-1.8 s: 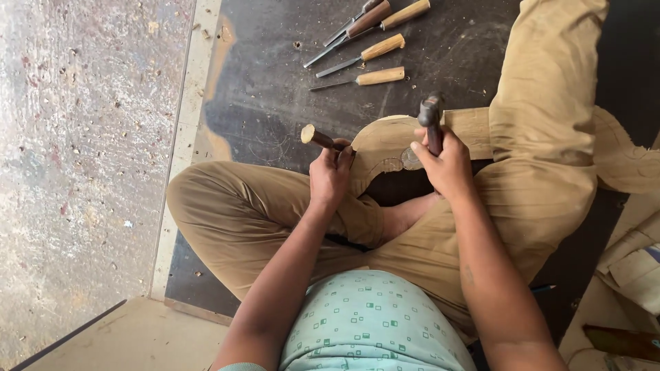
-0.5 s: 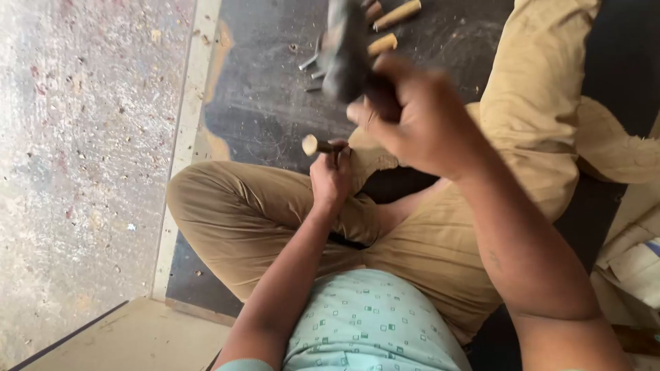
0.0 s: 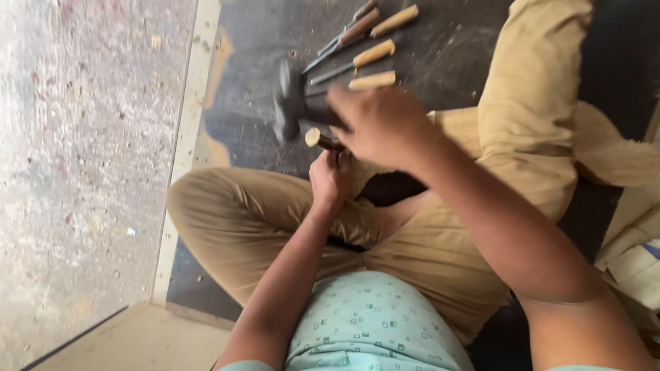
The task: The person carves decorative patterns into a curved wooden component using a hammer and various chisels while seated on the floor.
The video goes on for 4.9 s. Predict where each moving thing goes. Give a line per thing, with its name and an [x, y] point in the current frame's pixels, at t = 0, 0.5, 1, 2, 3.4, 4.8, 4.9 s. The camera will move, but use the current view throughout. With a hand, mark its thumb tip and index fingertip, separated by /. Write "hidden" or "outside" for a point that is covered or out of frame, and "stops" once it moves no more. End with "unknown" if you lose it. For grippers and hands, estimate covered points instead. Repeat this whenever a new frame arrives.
ball-peen hammer: [304, 106] [307, 125] [310, 107] [340, 34] [499, 59] [375, 104] [394, 58]
chisel with mushroomed wooden handle: [326, 143] [326, 143] [326, 142] [330, 132] [338, 131] [357, 120] [359, 119]
left hand: [340, 154]/[339, 153] [336, 147]/[337, 141] [344, 146]/[342, 146] [350, 139]/[352, 133] [355, 137]/[357, 132] [370, 139]/[370, 133] [367, 136]/[369, 129]
right hand: [334, 129]/[343, 115] [348, 127]/[349, 112] [348, 125]/[357, 111] [364, 92]/[381, 76] [379, 105]/[397, 107] [407, 129]/[412, 114] [408, 105]/[421, 93]

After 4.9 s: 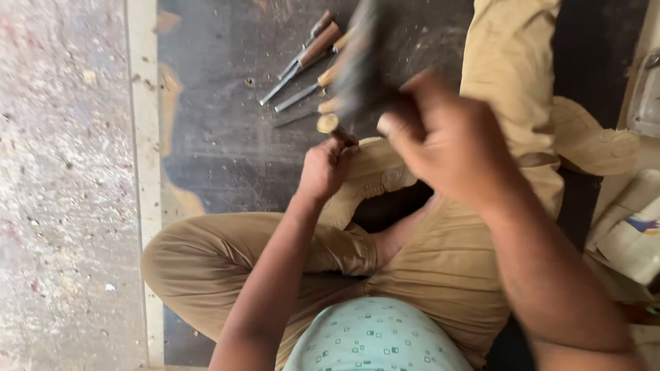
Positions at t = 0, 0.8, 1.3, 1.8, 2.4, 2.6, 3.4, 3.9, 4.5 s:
ball-peen hammer: [373, 85] [410, 76] [397, 108] [399, 110] [602, 124] [418, 107] [441, 122] [500, 107] [452, 118]
chisel with mushroomed wooden handle: [339, 134] [361, 126] [363, 128] [367, 126] [372, 124] [376, 126] [395, 135] [404, 140] [405, 150]
left hand: [350, 151]/[352, 143] [363, 148]/[363, 139] [368, 147]/[367, 141] [374, 146]/[372, 140] [376, 145]/[379, 138] [385, 151]/[383, 146] [390, 153]/[399, 143] [397, 157]/[396, 152] [397, 159]/[398, 154]
right hand: [394, 134]/[407, 124] [410, 126]/[432, 106] [413, 121]/[427, 113] [419, 136]/[433, 123] [479, 106]/[496, 110] [436, 133]/[450, 128] [466, 156]/[483, 150] [472, 149]/[492, 135] [465, 159]/[478, 155]

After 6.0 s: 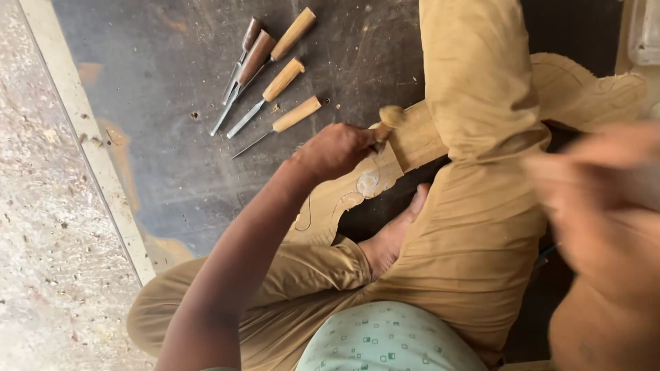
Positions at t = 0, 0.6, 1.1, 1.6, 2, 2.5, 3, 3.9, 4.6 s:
ball-peen hammer: [634, 191] [625, 228] [619, 253] hidden hidden hidden hidden [497, 219] [600, 335]
chisel with mushroomed wooden handle: [383, 131] [395, 132] [406, 138] [413, 140] [411, 147] [414, 157] [419, 165] [426, 198] [428, 195]
left hand: [376, 147]/[380, 143] [380, 154]/[381, 148] [387, 156]/[392, 152] [392, 156]/[402, 149] [390, 162]/[399, 155] [392, 166]/[410, 161] [394, 169]/[416, 166] [395, 185]/[417, 191] [402, 189]/[410, 198]
right hand: [489, 165]/[512, 163] [458, 188]/[476, 187] [452, 195]/[470, 196] [469, 202]/[490, 195] [545, 222]/[572, 209] [561, 244]/[557, 244] [534, 245]/[540, 249] [470, 254]/[487, 240] [515, 285]/[528, 291]

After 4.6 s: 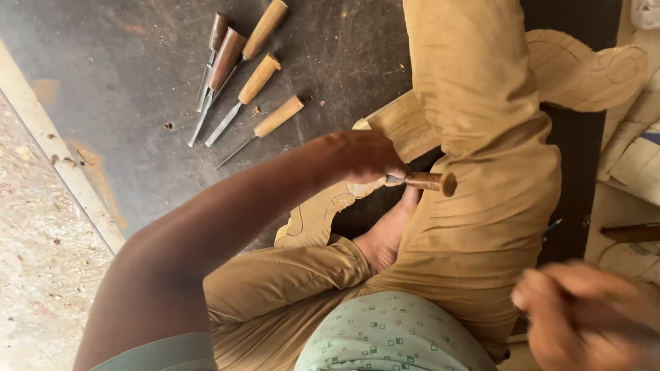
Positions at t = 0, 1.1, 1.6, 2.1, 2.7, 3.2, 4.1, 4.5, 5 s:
ball-peen hammer: [608, 322] [481, 265] [491, 273] [483, 215] [490, 209] [485, 205] [484, 208] [464, 199] [301, 152]
chisel with mushroomed wooden handle: [422, 180] [325, 145] [312, 149] [255, 123] [299, 126] [274, 99] [302, 133] stops
curved carved wooden piece: [409, 126] [399, 182] [393, 165] [356, 137] stops
left hand: [394, 177]/[403, 185] [349, 196]/[313, 167] [341, 197]/[300, 173] [271, 168]/[274, 163] [304, 161]/[291, 155] [290, 149]/[295, 135] [313, 157]/[311, 148] [312, 156]/[311, 146] [312, 159]/[309, 155]
right hand: [517, 273]/[531, 278] [458, 301]/[471, 299] [466, 305]/[475, 303] [460, 256]/[471, 253] [464, 249]/[472, 245] [463, 246]/[471, 240] [463, 249]/[470, 242] [443, 241]/[452, 235] [345, 178]/[353, 160]

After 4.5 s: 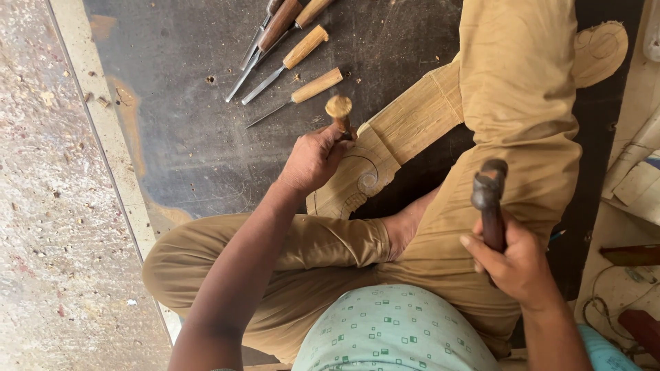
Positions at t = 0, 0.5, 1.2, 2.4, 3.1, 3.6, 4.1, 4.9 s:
ball-peen hammer: [490, 202] [355, 133] [443, 126] [378, 111] [510, 102] [648, 170] [648, 206] hidden
chisel with mushroomed wooden handle: [341, 124] [341, 126] [340, 130] hidden [361, 129] [364, 127] [374, 125] [381, 127]
left hand: [350, 145]/[350, 136] [343, 152]/[341, 147] [351, 143]/[353, 137] [354, 149]/[354, 145] [360, 147]/[364, 142] [366, 149]/[369, 142] [372, 149]/[373, 142] [378, 148]/[384, 141]
right hand: [466, 240]/[474, 234] [391, 164]/[404, 147] [409, 170]/[424, 154] [400, 145]/[416, 134] [457, 157]/[481, 146] [510, 142]/[533, 151] [507, 158]/[513, 159] [507, 168]/[531, 165]

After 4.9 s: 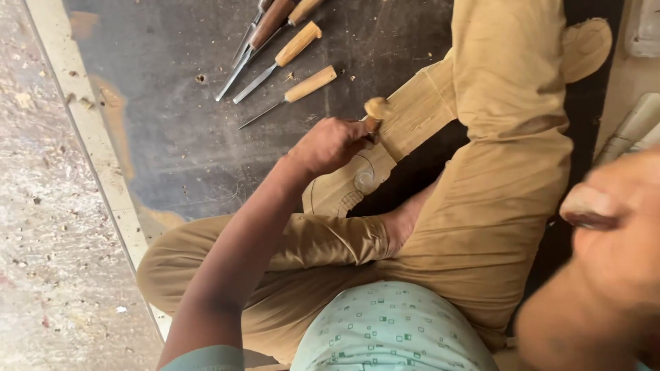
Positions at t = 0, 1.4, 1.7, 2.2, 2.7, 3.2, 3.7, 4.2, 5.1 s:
ball-peen hammer: hidden [484, 125] [627, 263] [624, 270] [617, 278] [522, 226] [455, 194] [475, 195] [505, 232]
chisel with mushroomed wooden handle: [372, 123] [416, 153] [408, 132] [411, 142] [419, 148] [420, 163] [421, 172] [424, 178] [379, 124]
curved carved wooden piece: [417, 111] [417, 111] [417, 111] [417, 111] [417, 111] [417, 111] [417, 111] [417, 111] [434, 119]
left hand: [370, 144]/[376, 137] [392, 149]/[406, 147] [392, 151]/[400, 146] [393, 154]/[405, 147] [400, 159]/[416, 153] [404, 163]/[414, 160] [397, 164]/[423, 168] [400, 165]/[421, 171] [375, 181]/[357, 147]
right hand: [494, 163]/[517, 159] [479, 173]/[493, 165] [468, 191]/[483, 187] [477, 199]/[486, 194] [480, 214]/[489, 214] [467, 213]/[478, 212] [457, 215]/[471, 205] [456, 223]/[470, 207] [468, 256]/[481, 258]

